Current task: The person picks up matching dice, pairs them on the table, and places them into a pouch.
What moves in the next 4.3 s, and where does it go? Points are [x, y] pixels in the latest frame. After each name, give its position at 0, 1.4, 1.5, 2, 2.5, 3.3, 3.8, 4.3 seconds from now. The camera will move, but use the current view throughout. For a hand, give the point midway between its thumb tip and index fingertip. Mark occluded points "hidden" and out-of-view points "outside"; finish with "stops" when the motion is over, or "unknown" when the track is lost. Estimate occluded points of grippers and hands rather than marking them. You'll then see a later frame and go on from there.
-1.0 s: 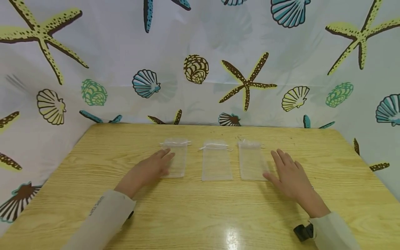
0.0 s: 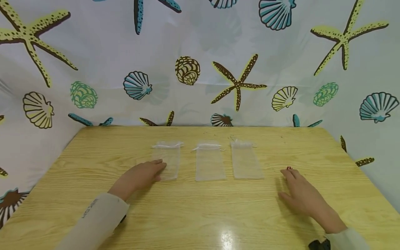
blue die: hidden [302, 186] [301, 186] [300, 188] [294, 188] [257, 189] [223, 197] [202, 206]
right hand: [261, 176] [280, 181] [279, 181] [278, 184] [272, 185] [239, 184] [210, 192] [191, 200]

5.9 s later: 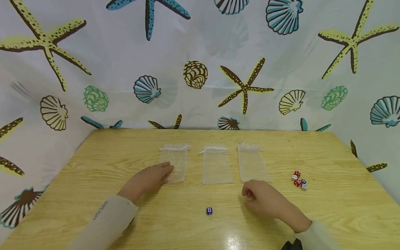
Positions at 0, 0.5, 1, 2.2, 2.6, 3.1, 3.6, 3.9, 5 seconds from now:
blue die: [303, 182] hidden hidden [303, 184] [304, 184] [306, 181] [293, 179] [281, 179] [231, 195]
right hand: [230, 192] [256, 185] [277, 177] [282, 179] [282, 180] [283, 178] [271, 175] [260, 176] [217, 190]

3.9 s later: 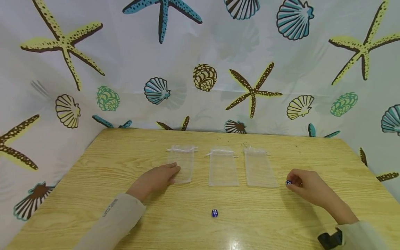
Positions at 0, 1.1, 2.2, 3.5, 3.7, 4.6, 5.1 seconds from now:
blue die: [288, 183] [238, 197] [221, 213] stops
sheer white drawstring pouch: [181, 165] [181, 165] [181, 165] [179, 163] [180, 163] [199, 161] [216, 165]
right hand: [267, 179] [223, 192] [208, 206] [213, 192] [214, 187] [218, 164] [220, 160]

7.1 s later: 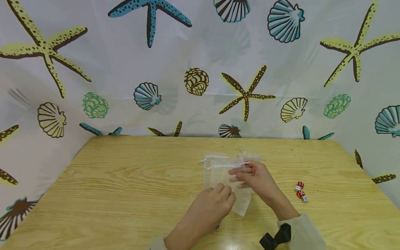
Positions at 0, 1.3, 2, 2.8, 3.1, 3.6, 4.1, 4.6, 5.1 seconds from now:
sheer white drawstring pouch: [232, 187] [232, 189] [226, 191] [222, 186] [221, 186] [224, 186] [225, 185] [225, 183] [226, 179]
left hand: [214, 190] [198, 163] [203, 173] [203, 172] [203, 173] [207, 177] [207, 177] [206, 174] [205, 168]

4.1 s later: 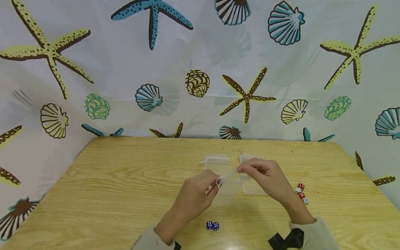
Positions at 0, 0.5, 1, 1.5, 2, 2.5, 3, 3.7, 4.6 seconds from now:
left hand: [208, 177] [206, 175] [206, 169] [212, 170] [207, 170] [204, 171] stops
right hand: [226, 163] [227, 164] [226, 163] [218, 167] [213, 171] [214, 168] [215, 173] [213, 177] [207, 208]

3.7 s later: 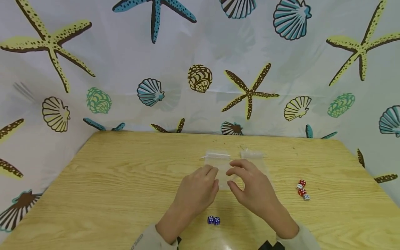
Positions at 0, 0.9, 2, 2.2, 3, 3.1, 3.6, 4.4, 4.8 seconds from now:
blue die: [217, 221] [217, 221] [217, 222] [218, 223] [226, 204] [227, 200] [230, 178] [228, 179] hidden
right hand: [215, 173] [208, 203] [205, 212] [205, 212] [212, 196] [213, 192] [216, 174] stops

